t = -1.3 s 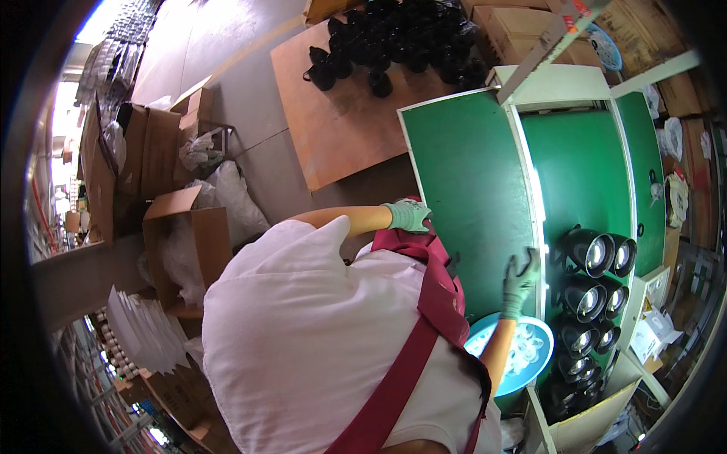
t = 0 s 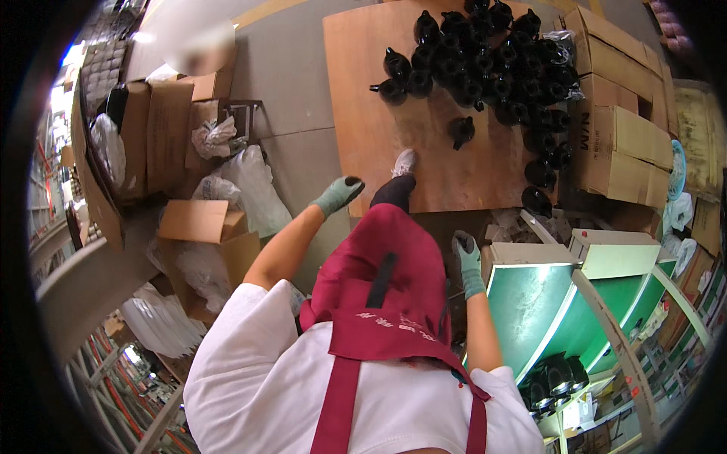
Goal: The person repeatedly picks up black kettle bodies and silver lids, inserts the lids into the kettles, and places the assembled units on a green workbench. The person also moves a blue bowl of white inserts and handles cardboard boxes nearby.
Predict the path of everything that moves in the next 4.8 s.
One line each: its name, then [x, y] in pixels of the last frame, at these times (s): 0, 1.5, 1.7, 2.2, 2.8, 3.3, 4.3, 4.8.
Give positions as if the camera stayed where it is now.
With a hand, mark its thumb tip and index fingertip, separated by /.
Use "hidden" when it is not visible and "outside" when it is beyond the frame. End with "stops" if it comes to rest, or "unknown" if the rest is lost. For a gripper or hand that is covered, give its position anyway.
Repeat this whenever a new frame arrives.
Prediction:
bunch of black kettle bodies: [401, 77] [405, 73] [403, 73] [402, 62] [405, 66] [404, 70] [439, 60] [513, 276]
bunch of black kettle bodies: hidden [464, 112] [456, 110] [451, 99] [451, 101] [446, 105] [444, 139] [465, 322]
left hand: [362, 184]/[360, 186] [409, 85]/[390, 55] [409, 83]/[389, 56] [408, 80]/[412, 56] [409, 80]/[411, 57] [408, 87]/[394, 65] [398, 89]/[410, 45] [482, 254]/[529, 245]
right hand: [454, 242]/[456, 233] [465, 113]/[458, 96] [460, 109]/[460, 85] [447, 97]/[450, 81] [442, 107]/[447, 91] [435, 117]/[441, 103] [422, 177]/[453, 172] [444, 354]/[463, 362]

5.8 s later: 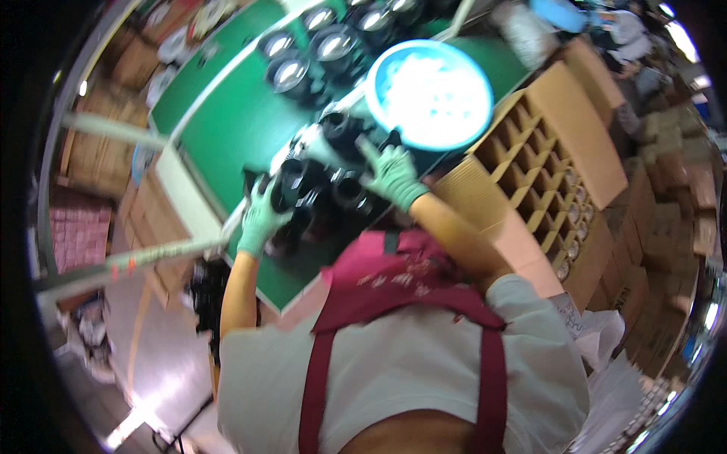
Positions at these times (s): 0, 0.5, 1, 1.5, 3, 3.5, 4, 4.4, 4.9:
black kettle body: hidden [333, 127] [333, 127] [333, 127] [333, 127] [333, 127] [326, 89] [444, 140] [458, 145]
silver glass liner: [564, 270] [564, 270] [564, 270] [553, 268] [505, 152] [489, 144] [494, 132] [476, 119] [448, 101]
white silicone ring: hidden hidden hidden [397, 128] [499, 119] [477, 128] [469, 116] hidden hidden
left hand: [291, 214]/[275, 177] [277, 211]/[252, 192] [421, 127]/[418, 115] [408, 140]/[397, 137] [490, 135]/[493, 110] [416, 107]/[411, 85] [302, 93]/[299, 92] [394, 125]/[398, 115] [417, 135]/[423, 111]
right hand: [365, 178]/[362, 138] [471, 189]/[483, 169] [503, 229]/[514, 220] [541, 267]/[559, 267] [503, 182]/[517, 165] [490, 168]/[493, 147] [517, 147]/[489, 129] [484, 158]/[471, 133] [495, 164]/[491, 138]

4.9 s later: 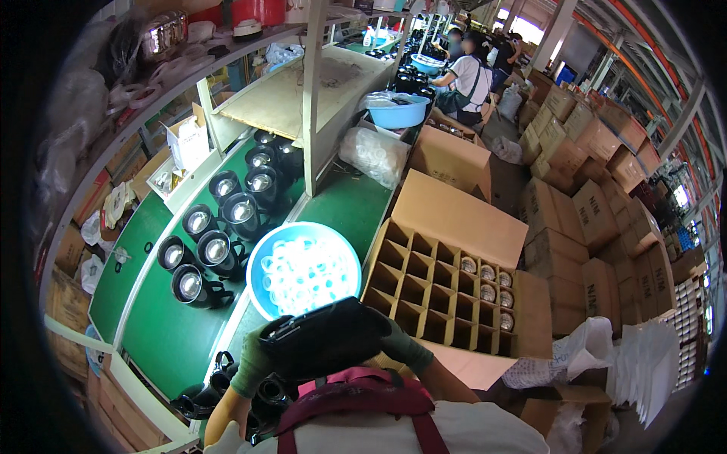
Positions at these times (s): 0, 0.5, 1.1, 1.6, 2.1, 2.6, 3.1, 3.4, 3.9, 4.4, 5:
black kettle body: [324, 338] [268, 318] [131, 291] [157, 297] [156, 290] stops
silver glass liner: [293, 316] [262, 315] [131, 288] [137, 288] [143, 288] [149, 289] stops
silver glass liner: [507, 321] hidden hidden hidden hidden [501, 324] [515, 315] [457, 315] [360, 325] [350, 337] [371, 319]
white silicone ring: hidden hidden hidden hidden hidden hidden [295, 296] [286, 291] [325, 320] [318, 340] [354, 308]
left hand: [288, 344]/[285, 320] [233, 358]/[206, 323] [146, 310]/[132, 304] [162, 289]/[153, 290] [305, 309]/[310, 299] [304, 314]/[301, 306] [301, 301]/[299, 292] [289, 292]/[289, 286] [319, 317]/[320, 304] [317, 336]/[315, 317] [279, 346]/[270, 336]
right hand: [364, 335]/[355, 309] [297, 351]/[282, 333] [342, 329]/[336, 306] [469, 338]/[474, 329] [502, 325]/[512, 320] [488, 336]/[499, 316] [509, 323]/[529, 308] [468, 325]/[469, 317] [387, 340]/[382, 330] [380, 354]/[378, 336] [379, 350]/[379, 328]

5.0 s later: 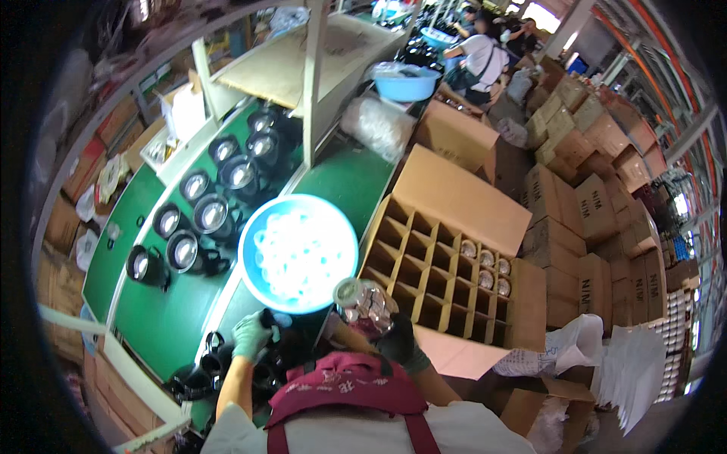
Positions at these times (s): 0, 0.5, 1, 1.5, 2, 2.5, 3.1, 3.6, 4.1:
black kettle body: [284, 335] [314, 327] [319, 327] [274, 291] [159, 312] [164, 291] [170, 281] stops
silver glass liner: [366, 306] [345, 298] [321, 288] [291, 274] [157, 319] [159, 289] [163, 280] stops
silver glass liner: [468, 247] [468, 247] [468, 247] [468, 247] [468, 247] [468, 247] [468, 247] [465, 247] [483, 239]
left hand: [269, 328]/[260, 317] [267, 331]/[269, 311] [284, 329]/[284, 302] [230, 320]/[221, 296] [182, 342]/[168, 336] [172, 305]/[157, 298] [307, 277]/[307, 264] [319, 286]/[310, 282] [322, 264]/[316, 262]
right hand: [372, 336]/[373, 314] [361, 326]/[352, 303] [360, 335]/[353, 298] [308, 321]/[302, 297] [238, 338]/[215, 297] [386, 299]/[391, 285] [452, 255]/[463, 247] [449, 260]/[467, 244] [469, 253]/[489, 237]

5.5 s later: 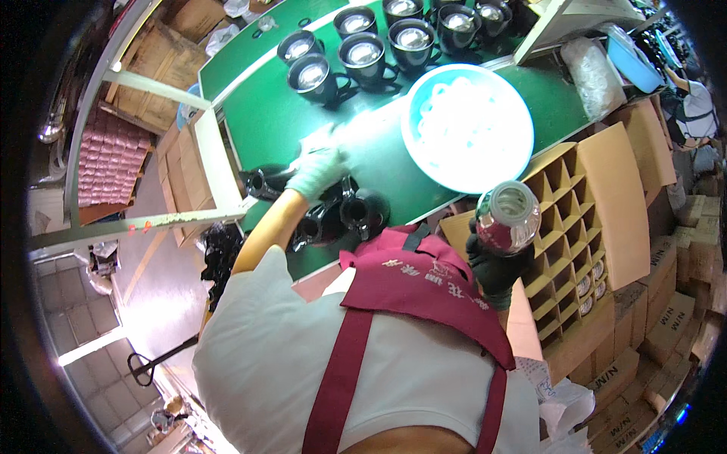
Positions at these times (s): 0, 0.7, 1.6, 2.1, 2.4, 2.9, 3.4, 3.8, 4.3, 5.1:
black kettle body: [333, 193] [390, 157] [450, 218] [423, 147] [329, 141] [271, 79] [280, 73] stops
silver glass liner: [507, 218] [497, 211] [457, 165] [430, 137] [316, 136] [268, 72] [273, 67] stops
silver glass liner: [584, 285] [584, 285] [584, 285] [584, 285] [584, 285] [584, 285] [584, 285] [581, 282] [577, 279] [523, 226]
white silicone ring: hidden hidden hidden hidden hidden hidden hidden hidden [424, 154] [517, 197]
left hand: [352, 160]/[342, 135] [339, 145]/[349, 128] [416, 194]/[429, 176] [349, 172]/[338, 126] [322, 181]/[317, 159] [273, 93]/[259, 87] [337, 78]/[332, 65] [458, 162]/[463, 149] [432, 158]/[430, 155] [514, 189]/[517, 185]
right hand: [489, 227]/[509, 200] [495, 224]/[484, 186] [476, 244]/[490, 208] [430, 194]/[437, 180] [368, 182]/[357, 158] [465, 235]/[474, 221] [558, 296]/[564, 294] [571, 295]/[577, 295] [562, 279]/[576, 276] [517, 252]/[529, 241]

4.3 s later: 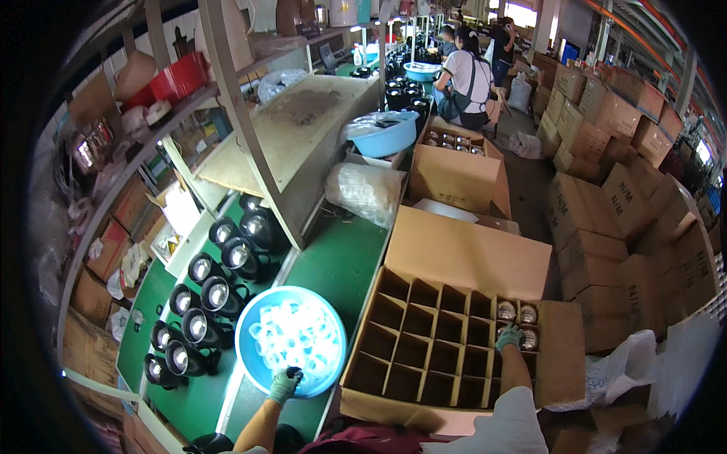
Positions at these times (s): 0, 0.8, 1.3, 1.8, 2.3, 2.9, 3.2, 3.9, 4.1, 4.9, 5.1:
black kettle body: [278, 437] [278, 437] [278, 437] [278, 437] [283, 439] [299, 425] [296, 431] [264, 416] [258, 415] [185, 381] [186, 375]
silver glass liner: [505, 335] [377, 383] [325, 404] [312, 407] [310, 408] hidden hidden hidden [250, 414] [179, 379] [178, 373]
white silicone ring: [295, 373] [338, 379] [293, 404] [303, 400] [305, 395] hidden hidden hidden hidden hidden hidden
left hand: [303, 373]/[302, 370] [327, 378]/[334, 369] [263, 411]/[269, 401] [261, 424]/[253, 395] [269, 434]/[272, 421] [257, 434]/[258, 411] [256, 441]/[256, 414] [251, 432]/[238, 407] [255, 444]/[235, 417] [200, 388]/[183, 384] [210, 378]/[197, 368]
right hand: [497, 346]/[508, 329] [401, 397]/[406, 380] [352, 426]/[361, 405] [340, 420]/[334, 400] [340, 405]/[324, 397] [338, 430]/[333, 401] [333, 435]/[322, 398] [293, 437]/[280, 418] [293, 430]/[279, 425] [356, 419]/[353, 410] [446, 387]/[446, 376]

